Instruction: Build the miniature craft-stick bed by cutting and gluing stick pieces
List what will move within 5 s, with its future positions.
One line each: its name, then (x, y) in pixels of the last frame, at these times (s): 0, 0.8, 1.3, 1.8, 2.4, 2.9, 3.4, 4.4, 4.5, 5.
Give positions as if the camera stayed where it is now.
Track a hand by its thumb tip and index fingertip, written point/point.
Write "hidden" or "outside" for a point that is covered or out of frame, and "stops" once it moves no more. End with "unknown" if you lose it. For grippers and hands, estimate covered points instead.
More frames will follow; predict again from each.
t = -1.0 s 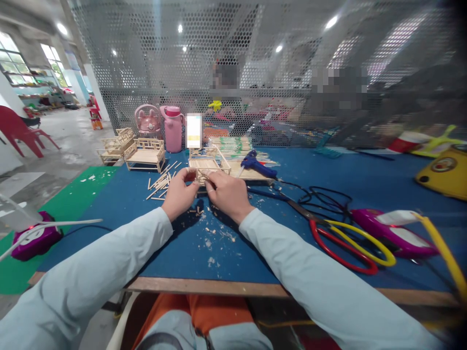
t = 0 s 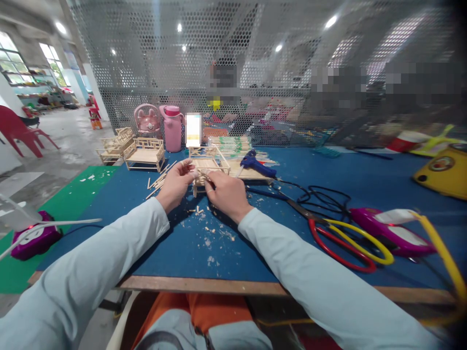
left hand: (198, 173)/(193, 162) (204, 175)/(205, 172) (204, 175)/(205, 173) (196, 186)/(203, 171) (191, 184)/(191, 172) (159, 154)/(159, 162) (179, 161)/(183, 159) (196, 167)/(203, 170) (228, 199)/(231, 189) (228, 201)/(230, 203)
right hand: (206, 181)/(203, 175) (207, 181)/(203, 176) (207, 181)/(203, 176) (207, 184)/(200, 175) (215, 182)/(212, 174) (299, 135)/(290, 165) (229, 185)/(226, 166) (268, 176)/(204, 174) (237, 194)/(197, 175) (216, 205)/(215, 160)

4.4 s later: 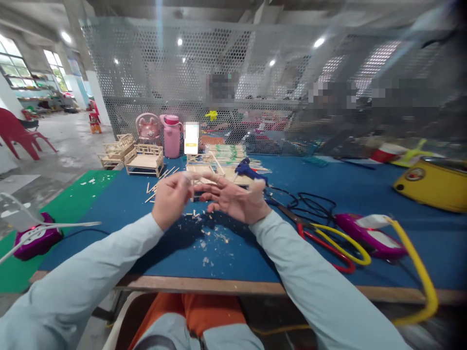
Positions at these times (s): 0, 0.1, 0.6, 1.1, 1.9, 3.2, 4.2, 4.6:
short wooden stick piece: hidden hidden hidden hidden hidden (192, 214) (205, 188) (206, 189)
left hand: (195, 173)/(201, 175) (223, 202)/(226, 194) (223, 205)/(225, 207) (192, 177)/(228, 221) (205, 181)/(200, 188) (185, 179)/(187, 180) (204, 191)/(199, 204) (205, 192)/(199, 204)
right hand: (258, 182)/(202, 180) (231, 198)/(196, 180) (212, 209)/(212, 167) (226, 185)/(216, 184) (203, 212)/(208, 219) (196, 209)/(197, 211) (206, 190)/(206, 192) (206, 189)/(208, 191)

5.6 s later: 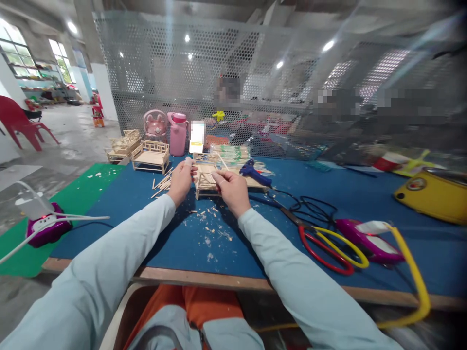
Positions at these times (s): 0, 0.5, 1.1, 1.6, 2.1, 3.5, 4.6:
short wooden stick piece: (210, 174) (207, 177) (207, 177) (207, 178) (206, 177) (211, 179) (216, 190)
left hand: (191, 160)/(196, 166) (204, 184)/(205, 170) (204, 184)/(205, 171) (204, 183)/(205, 173) (200, 182)/(202, 167) (206, 179)/(206, 167) (220, 190)/(215, 197)
right hand: (213, 174)/(210, 177) (212, 175)/(209, 176) (211, 175)/(209, 176) (210, 175)/(208, 176) (210, 175)/(209, 175) (212, 175)/(209, 178) (216, 196)/(211, 193)

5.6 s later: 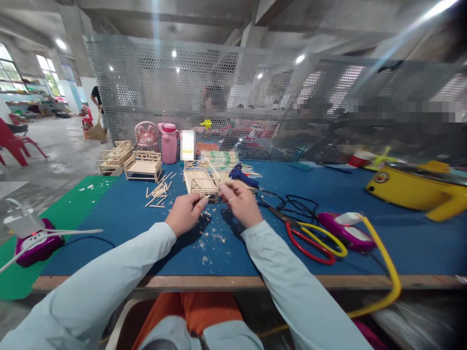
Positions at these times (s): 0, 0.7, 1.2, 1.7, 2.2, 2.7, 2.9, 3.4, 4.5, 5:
dark-handled cutting pliers: hidden (249, 193) (237, 178) (218, 198) (214, 200) (215, 202) (215, 201) (215, 205) (245, 211) hidden
short wooden stick piece: (209, 195) (224, 212) (233, 224) (199, 187) (197, 185) (202, 190) (203, 188) (201, 192) hidden (212, 210)
left hand: (208, 200)/(203, 211) (223, 214)/(222, 221) (235, 223)/(231, 238) (203, 190)/(205, 202) (201, 188)/(202, 202) (204, 191)/(201, 202) (203, 189)/(198, 203) (207, 194)/(203, 208) (205, 189)/(199, 212) (202, 193)/(208, 222)
right hand: (224, 185)/(223, 191) (253, 210)/(261, 214) (233, 205)/(209, 190) (221, 219)/(207, 199) (217, 224)/(201, 209) (217, 220)/(203, 205) (217, 218)/(204, 208) (223, 219)/(210, 202) (245, 219)/(250, 203) (219, 210)/(213, 208)

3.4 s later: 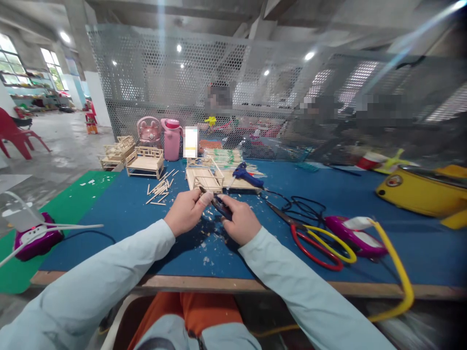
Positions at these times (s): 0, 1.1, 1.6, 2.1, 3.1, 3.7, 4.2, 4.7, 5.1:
dark-handled cutting pliers: (218, 204) (249, 212) hidden hidden hidden hidden hidden hidden hidden
short wooden stick piece: (204, 191) hidden (215, 209) (205, 178) (202, 180) (203, 181) (203, 182) (206, 187) (204, 189)
left hand: (211, 193)/(206, 206) (209, 187)/(201, 211) (206, 191)/(211, 222) (180, 170)/(188, 177) (203, 183)/(198, 169) (202, 181)/(197, 173) (204, 183)/(200, 174) (207, 189)/(203, 201) (205, 184)/(198, 198)
right hand: (226, 219)/(213, 201) (249, 220)/(254, 203) (223, 210)/(216, 207) (208, 176)/(206, 180) (205, 179)/(207, 181) (205, 179)/(202, 180) (204, 179)/(203, 181) (205, 188)/(206, 191) (206, 189)/(199, 192)

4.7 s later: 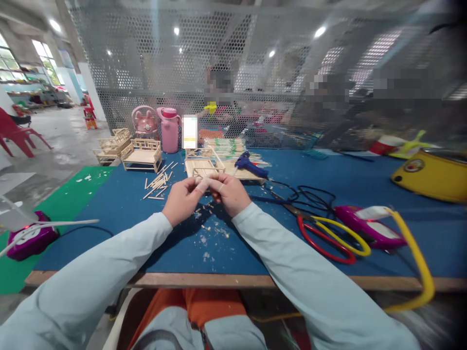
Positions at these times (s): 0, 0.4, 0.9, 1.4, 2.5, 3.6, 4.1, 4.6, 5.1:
blue hot glue gun: (248, 164) (248, 164) (248, 164) (245, 162) (270, 150) (233, 172) (235, 171) (238, 169) (262, 154)
left hand: (206, 182)/(202, 194) (203, 177)/(197, 191) (176, 170)/(178, 174) (185, 174)/(186, 182) (190, 179)/(191, 187) (189, 178)/(193, 185) (190, 178)/(193, 185) (190, 179)/(192, 185) (185, 171)/(187, 182)
right hand: (204, 181)/(205, 183) (205, 182)/(197, 185) (257, 175)/(256, 164) (252, 170)/(254, 162) (268, 152)/(261, 162) (231, 179)/(233, 183) (232, 178)/(233, 181) (235, 177)/(235, 183) (253, 161)/(257, 160)

